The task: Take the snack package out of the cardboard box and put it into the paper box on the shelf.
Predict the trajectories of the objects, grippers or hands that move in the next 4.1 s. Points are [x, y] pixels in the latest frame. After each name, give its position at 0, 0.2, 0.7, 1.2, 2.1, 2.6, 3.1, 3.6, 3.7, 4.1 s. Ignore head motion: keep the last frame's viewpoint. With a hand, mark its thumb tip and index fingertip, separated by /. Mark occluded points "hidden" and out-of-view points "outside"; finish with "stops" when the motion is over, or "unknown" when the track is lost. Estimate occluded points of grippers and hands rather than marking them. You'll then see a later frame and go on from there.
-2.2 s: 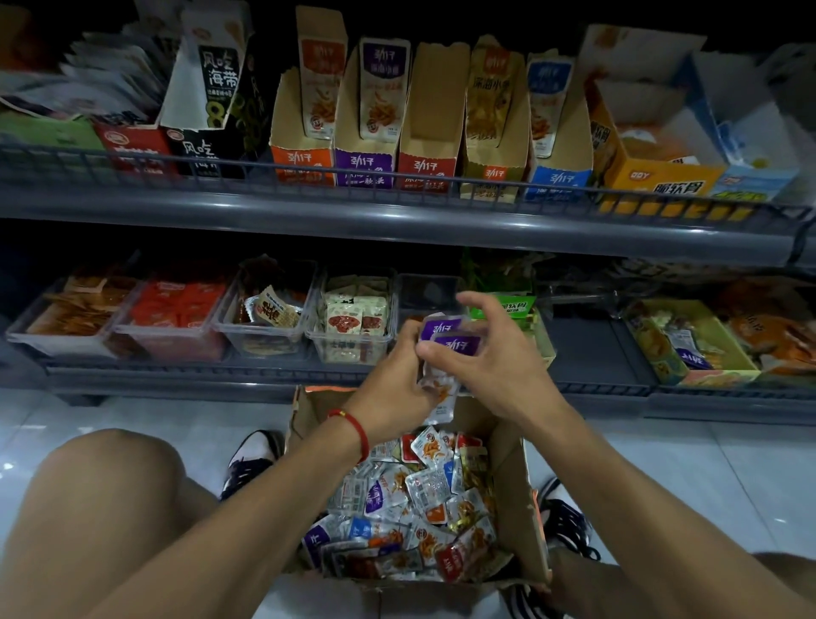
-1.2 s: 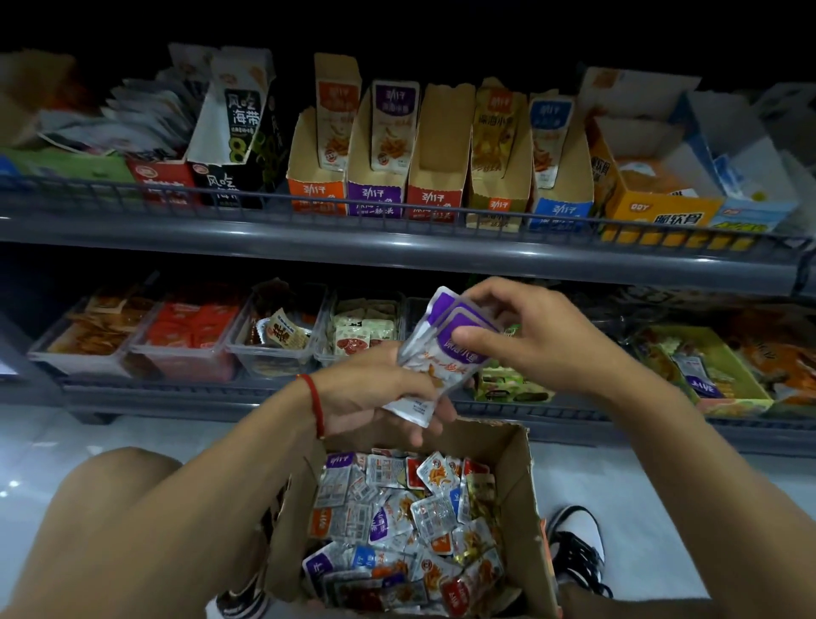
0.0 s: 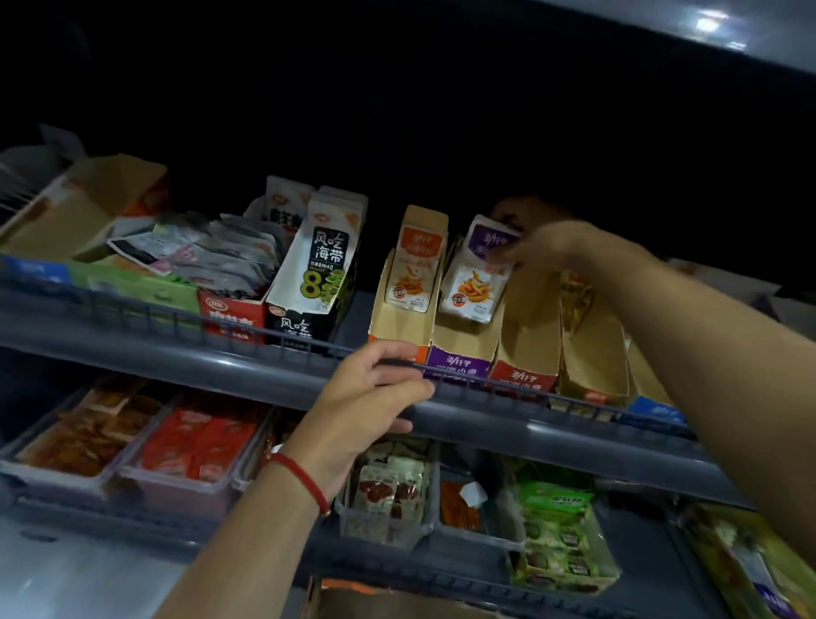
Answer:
stack of purple-and-white snack packets: [478, 269] [470, 283] stops
blue-and-white snack packet: hidden hidden hidden hidden hidden hidden outside outside outside [555, 602]
red-and-white snack packet: hidden hidden hidden hidden hidden hidden outside outside outside [496, 596]
left hand: [433, 385]/[425, 350] [432, 388]/[427, 356] [429, 397]/[427, 367] [424, 404]/[427, 380] outside outside outside outside outside outside/[520, 568]
right hand: [489, 263]/[488, 218] [475, 273]/[475, 239] [486, 275]/[484, 230] [493, 260]/[494, 230] outside outside outside outside outside/[538, 614] [607, 577]/[598, 542]

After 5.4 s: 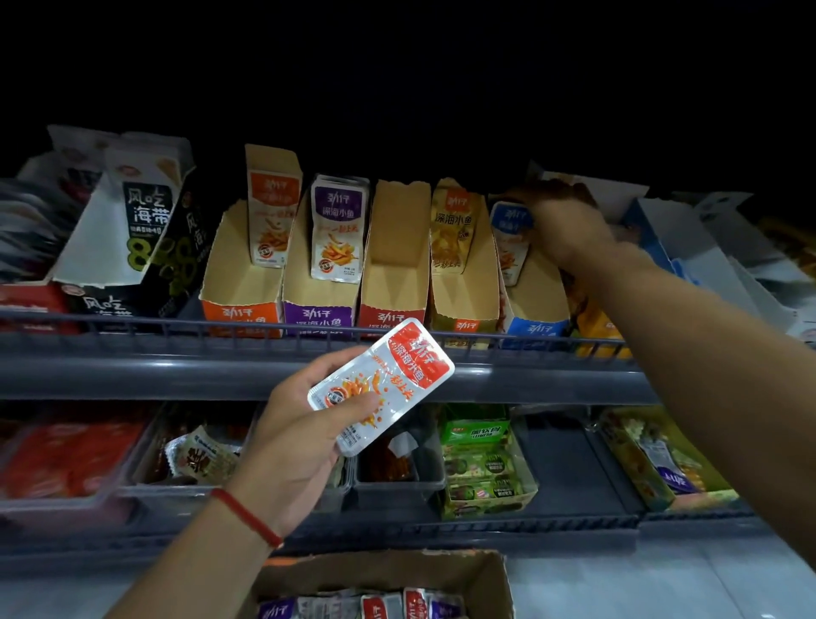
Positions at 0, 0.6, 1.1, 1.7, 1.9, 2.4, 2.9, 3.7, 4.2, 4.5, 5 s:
red-and-white snack packet: [381, 387] [378, 383] [365, 366] [428, 172] [419, 175] [404, 228] stops
left hand: [381, 401]/[375, 354] [380, 400]/[372, 351] [363, 394]/[338, 352] [340, 366]/[345, 300] [347, 361]/[355, 290] [368, 366]/[376, 280] [375, 371]/[387, 287] outside outside outside outside
right hand: [523, 229]/[513, 191] [532, 215]/[535, 193] [377, 343]/[371, 315] [435, 148]/[427, 118] [427, 154]/[416, 118] [402, 203]/[396, 190] [417, 187]/[413, 168] outside outside outside outside

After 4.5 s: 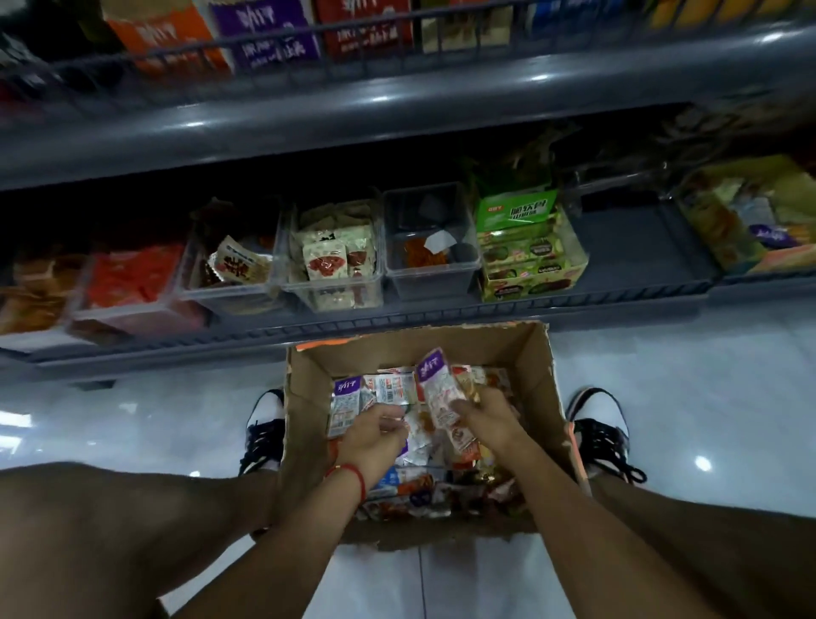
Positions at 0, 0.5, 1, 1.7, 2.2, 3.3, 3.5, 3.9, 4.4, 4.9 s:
purple-and-white snack packet: [439, 387] [373, 400] [328, 377] [324, 334] [297, 129] [264, 68] [263, 69] [247, 63] [216, 77] outside
red-and-white snack packet: hidden [396, 451] [356, 432] [356, 371] [302, 139] outside outside outside outside outside
gold snack packet: hidden [441, 430] [451, 409] [420, 368] [437, 180] outside outside outside outside outside
left hand: [404, 430]/[408, 414] [399, 382]/[404, 390] [365, 394]/[356, 377] [361, 344]/[363, 329] [389, 172]/[373, 138] [342, 96]/[316, 71] [341, 97]/[319, 73] [331, 93]/[302, 62] [290, 100]/[268, 77] outside
right hand: [455, 405]/[449, 402] [410, 425]/[403, 416] [432, 421]/[426, 402] [414, 381]/[433, 347] [478, 176]/[480, 145] outside outside outside [295, 20]/outside outside

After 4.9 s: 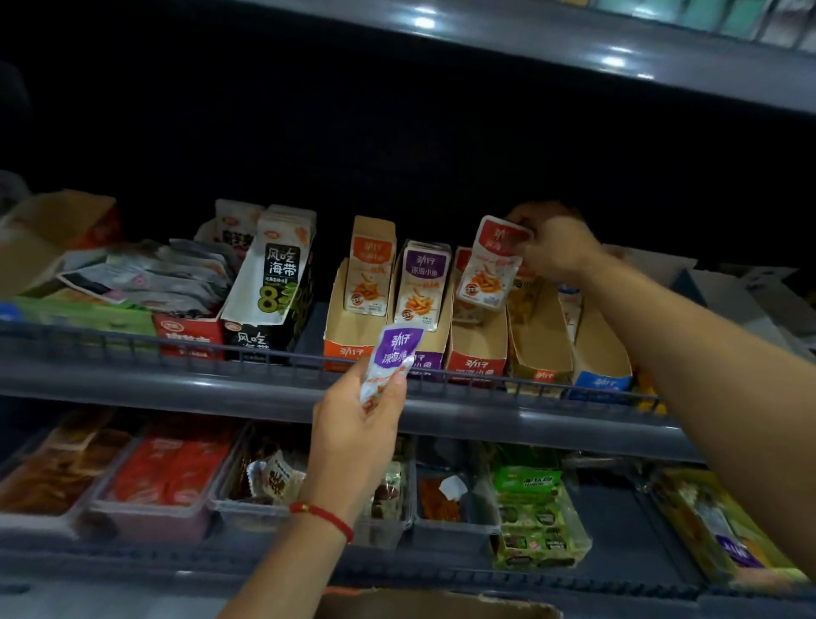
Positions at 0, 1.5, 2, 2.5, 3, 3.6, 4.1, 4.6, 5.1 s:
purple-and-white snack packet: [388, 364] [395, 399] [470, 264] [419, 294] stops
red-and-white snack packet: [492, 263] [476, 295] stops
left hand: [404, 371]/[406, 366] [414, 418]/[389, 382] [396, 403]/[395, 372] [365, 420]/[360, 350] [358, 440]/[357, 352] [346, 430]/[345, 344] [353, 428]/[352, 345] [378, 573]/[392, 532] outside
right hand: [509, 244]/[503, 225] [396, 366]/[392, 335] [494, 236]/[490, 229] [421, 268]/[426, 268] [425, 271]/[429, 253] [435, 276]/[426, 246] [428, 282]/[426, 242] [440, 571]/[437, 559] outside

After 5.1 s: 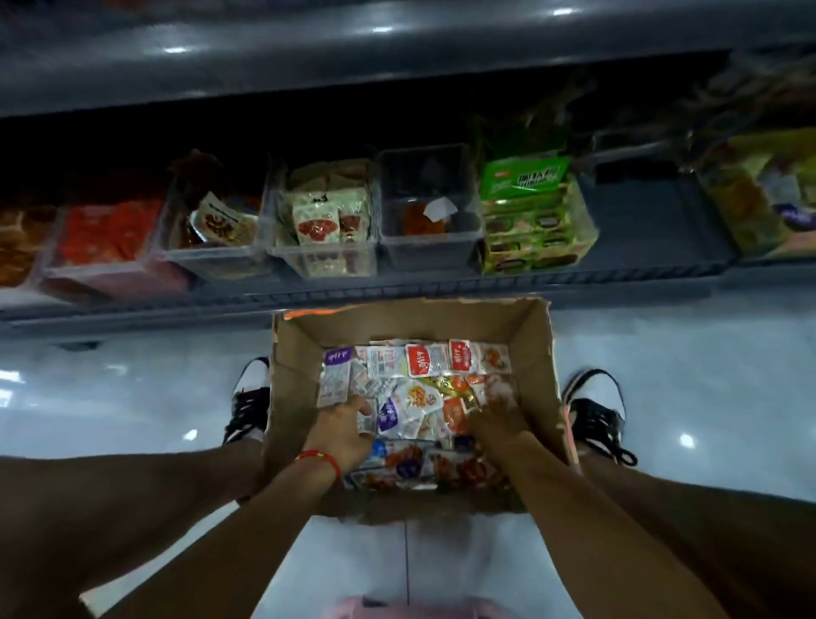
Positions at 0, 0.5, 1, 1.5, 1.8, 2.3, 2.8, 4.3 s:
red-and-white snack packet: hidden [452, 411] [412, 339] [376, 170] outside outside outside outside
gold snack packet: hidden hidden [374, 369] [272, 164] [162, 11] outside outside outside
left hand: [367, 436]/[371, 413] [397, 427]/[390, 395] [384, 349]/[365, 325] [303, 138]/[253, 64] outside outside outside [295, 49]/outside
right hand: [469, 431]/[468, 413] [462, 419]/[458, 398] [414, 356]/[409, 355] [380, 137]/[395, 76] outside outside outside outside

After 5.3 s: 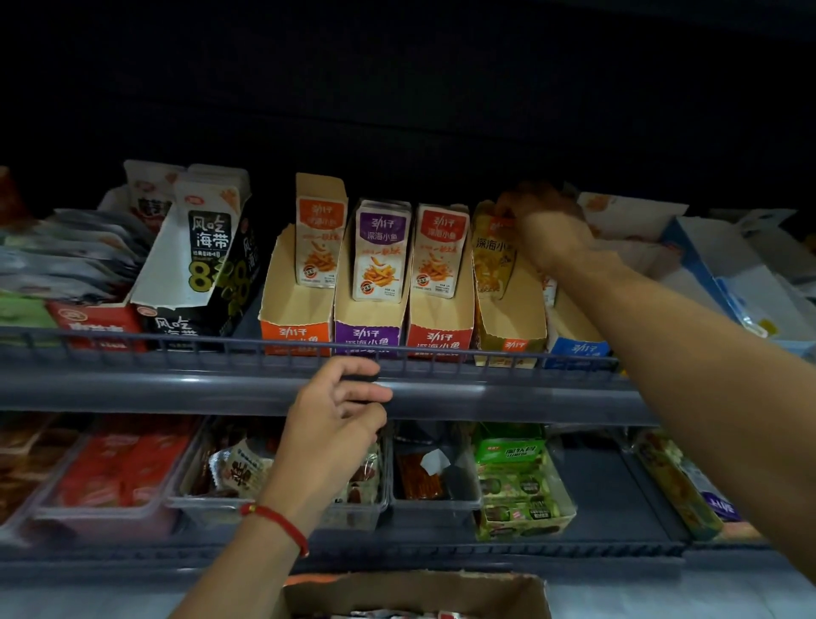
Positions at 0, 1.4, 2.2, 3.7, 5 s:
purple-and-white snack packet: hidden hidden hidden [425, 618] [375, 255]
orange-and-white snack packet: hidden hidden hidden [377, 615] [268, 385]
left hand: [379, 415]/[381, 373] outside outside outside/[402, 563] [287, 384]/[267, 335]
right hand: [501, 230]/[501, 206] outside outside [431, 553]/[439, 531] [391, 224]/[391, 205]

